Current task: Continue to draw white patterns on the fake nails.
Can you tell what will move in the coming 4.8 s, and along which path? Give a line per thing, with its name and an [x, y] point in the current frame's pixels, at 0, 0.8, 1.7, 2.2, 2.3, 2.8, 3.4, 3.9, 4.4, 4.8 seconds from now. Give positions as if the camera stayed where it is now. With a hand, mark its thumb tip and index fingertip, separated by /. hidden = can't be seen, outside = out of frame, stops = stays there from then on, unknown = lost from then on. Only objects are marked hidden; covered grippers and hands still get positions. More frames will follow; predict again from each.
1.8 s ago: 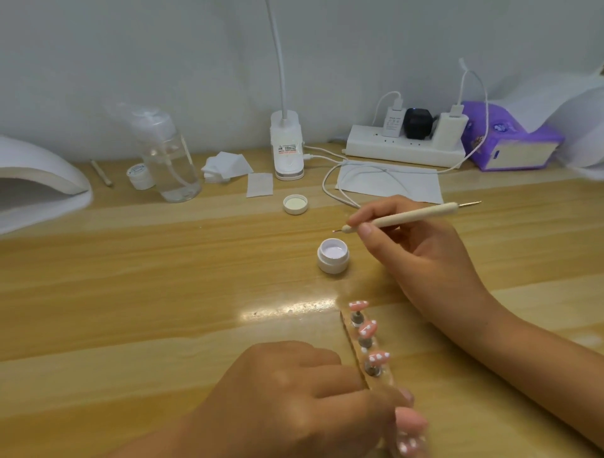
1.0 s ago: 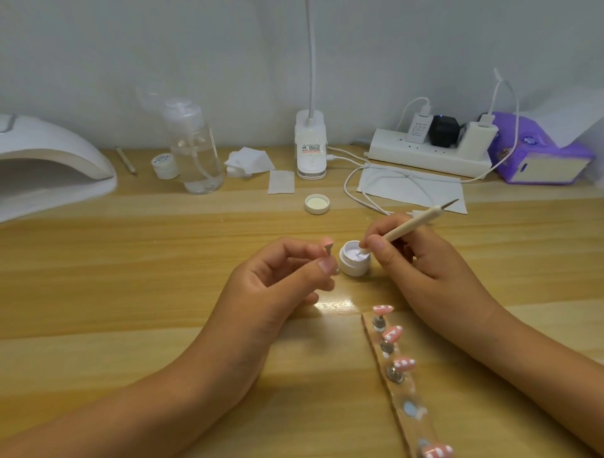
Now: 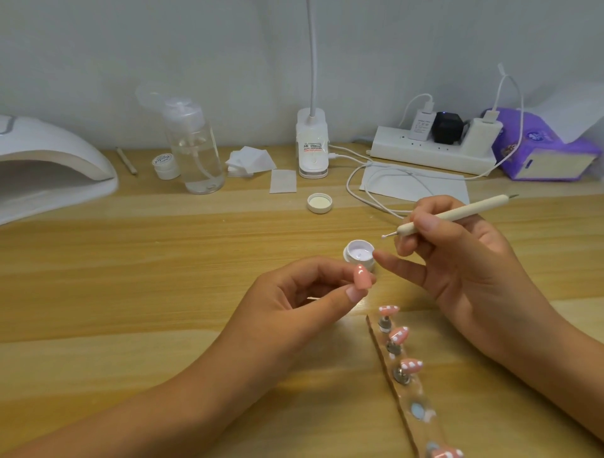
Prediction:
cream double-ended dotting tool: [453, 214] [445, 231] [442, 231] [440, 234] [441, 233] [440, 232] [447, 222] [428, 219] [412, 226] [415, 224]
wide pink fake nail on metal stand: [362, 278] [368, 282] [369, 281] [369, 283] [370, 282] [370, 282] [376, 290] [369, 276] stops
left hand: [373, 293]/[377, 284] [370, 299]/[381, 288] [368, 300]/[379, 287] [368, 300]/[380, 288] [368, 300]/[378, 289] [368, 301]/[379, 290] [370, 306]/[386, 298] [373, 297]/[371, 290] [366, 296]/[377, 287] [369, 298]/[377, 291]
right hand: [408, 229]/[420, 226] [408, 253]/[411, 252] [404, 255]/[409, 252] [398, 258]/[408, 254] [393, 267]/[408, 256] [407, 252]/[409, 252] [409, 234]/[414, 232] [386, 231]/[376, 235] [375, 242]/[368, 248] [378, 239]/[367, 245]

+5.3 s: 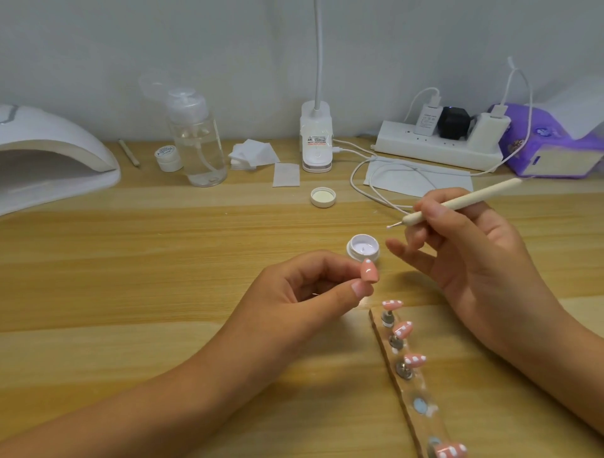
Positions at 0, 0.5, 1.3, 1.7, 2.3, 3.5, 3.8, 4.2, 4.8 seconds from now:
cream double-ended dotting tool: [460, 202] [448, 222] [445, 226] [446, 227] [445, 228] [453, 213] [446, 212] [423, 221] [446, 208]
wide pink fake nail on metal stand: [369, 271] [368, 271] [372, 274] [372, 274] [373, 275] [379, 277] [379, 274] [381, 281] [368, 271]
left hand: [378, 288]/[380, 285] [370, 291]/[378, 286] [370, 292]/[383, 285] [370, 293]/[384, 284] [372, 292]/[382, 285] [383, 299]/[383, 289] [372, 293]/[383, 289] [373, 295]/[384, 292] [378, 290]/[380, 279]
right hand: [426, 212]/[425, 211] [411, 240]/[411, 236] [401, 246]/[413, 248] [408, 250]/[411, 250] [409, 250]/[412, 249] [411, 218]/[415, 218] [394, 227]/[382, 219] [379, 240]/[369, 237] [389, 222]/[385, 219]

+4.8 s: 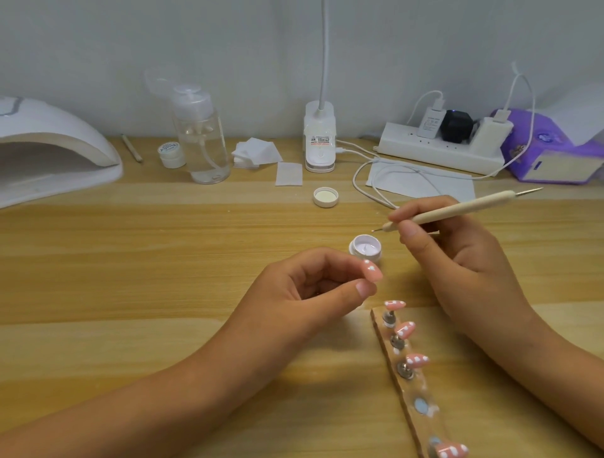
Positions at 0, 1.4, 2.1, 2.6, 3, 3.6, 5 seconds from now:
cream double-ended dotting tool: [450, 211] [455, 220] [462, 225] [458, 230] stops
right hand: [393, 223]/[389, 220] [418, 236]/[416, 238] [421, 252]/[423, 252] [418, 256]/[419, 254] [417, 255]/[420, 255] [403, 269]/[418, 258] [424, 249]/[425, 252]

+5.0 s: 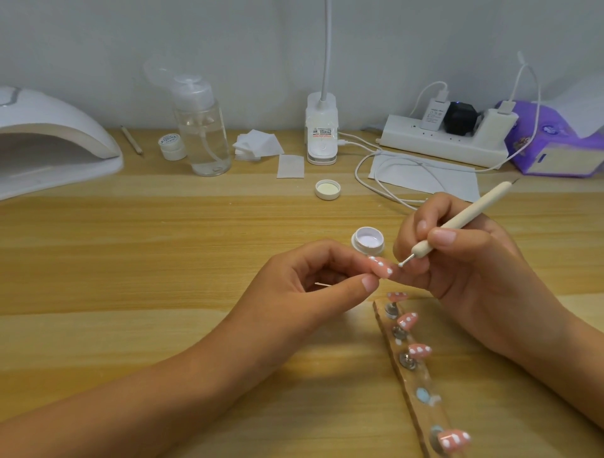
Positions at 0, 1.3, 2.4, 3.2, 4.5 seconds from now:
cream double-ended dotting tool: [462, 218] [475, 201] [475, 198] [457, 198] [424, 208]
wide pink fake nail on metal stand: [380, 267] [454, 400] [438, 386] stops
slim pink dotted fake nail on metal stand: [419, 350] [419, 350] [419, 350] [429, 364] [357, 239]
left hand: [381, 283]/[392, 278] [458, 386]/[424, 389] [403, 355]/[405, 347] [421, 351]/[423, 351] [358, 254]/[369, 242]
right hand: [428, 240]/[429, 243] [437, 201]/[442, 205] [435, 199]/[420, 210] [413, 213]/[397, 213] [387, 229]/[376, 229]

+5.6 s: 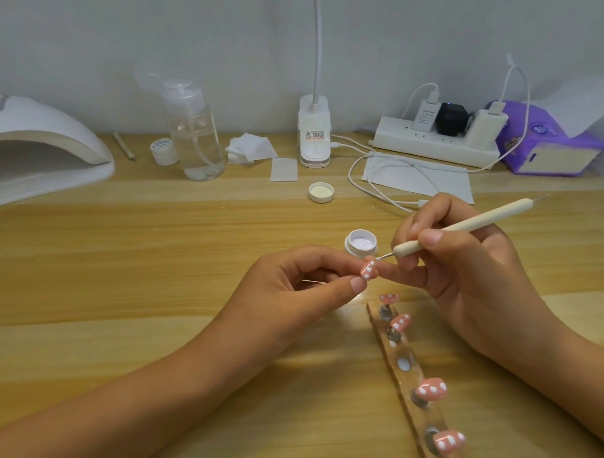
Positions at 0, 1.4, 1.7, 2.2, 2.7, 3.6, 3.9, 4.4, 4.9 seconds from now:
cream double-ended dotting tool: [462, 227] [469, 209] [432, 205] [410, 217] [418, 213] [446, 211] [441, 214] stops
left hand: [376, 289]/[379, 278] [369, 284]/[379, 273] [366, 282]/[377, 270] [371, 287]/[371, 268] [361, 298]/[368, 274] [371, 289]/[369, 282] stops
right hand: [418, 241]/[419, 247] [415, 209]/[428, 201] [394, 215]/[380, 219] [380, 231]/[369, 232] [390, 219]/[376, 218] [404, 234]/[409, 232] [398, 238]/[406, 234] [393, 242]/[402, 236] [403, 237]/[405, 235]

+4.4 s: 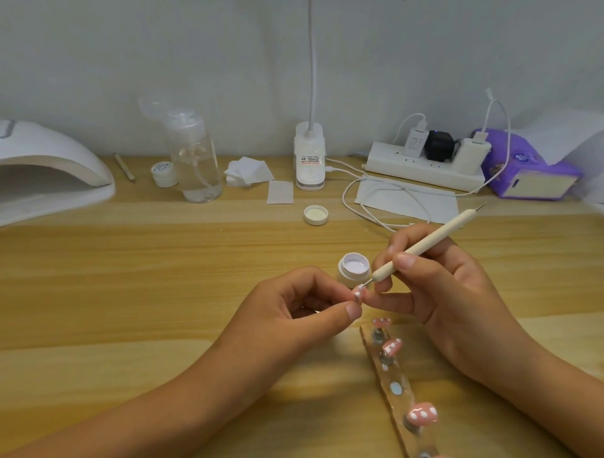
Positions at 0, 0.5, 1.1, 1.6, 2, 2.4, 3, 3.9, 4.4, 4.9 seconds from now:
cream double-ended dotting tool: [424, 245] [425, 244] [419, 237] [407, 240] [452, 224] [438, 244] [428, 250] [440, 235] [443, 226] [446, 225]
slim pink dotted fake nail on metal stand: [359, 292] [359, 291] [356, 289] [359, 289] [354, 283] [356, 286] [356, 289] [352, 283] [423, 393] [412, 388]
left hand: [361, 314]/[360, 308] [362, 315]/[361, 309] [363, 311]/[358, 303] [360, 310]/[365, 299] [359, 304]/[359, 293] [358, 306]/[361, 297] [363, 311]/[363, 299] [355, 306]/[357, 291] [418, 402]/[416, 398] [387, 365]/[399, 351]
right hand: [384, 269]/[392, 263] [393, 263]/[394, 262] [378, 246]/[369, 249] [372, 253]/[364, 260] [412, 227]/[404, 229] [410, 262]/[407, 264] [390, 278]/[396, 271] [419, 243]/[419, 245] [420, 224]/[420, 226] [423, 224]/[421, 226]

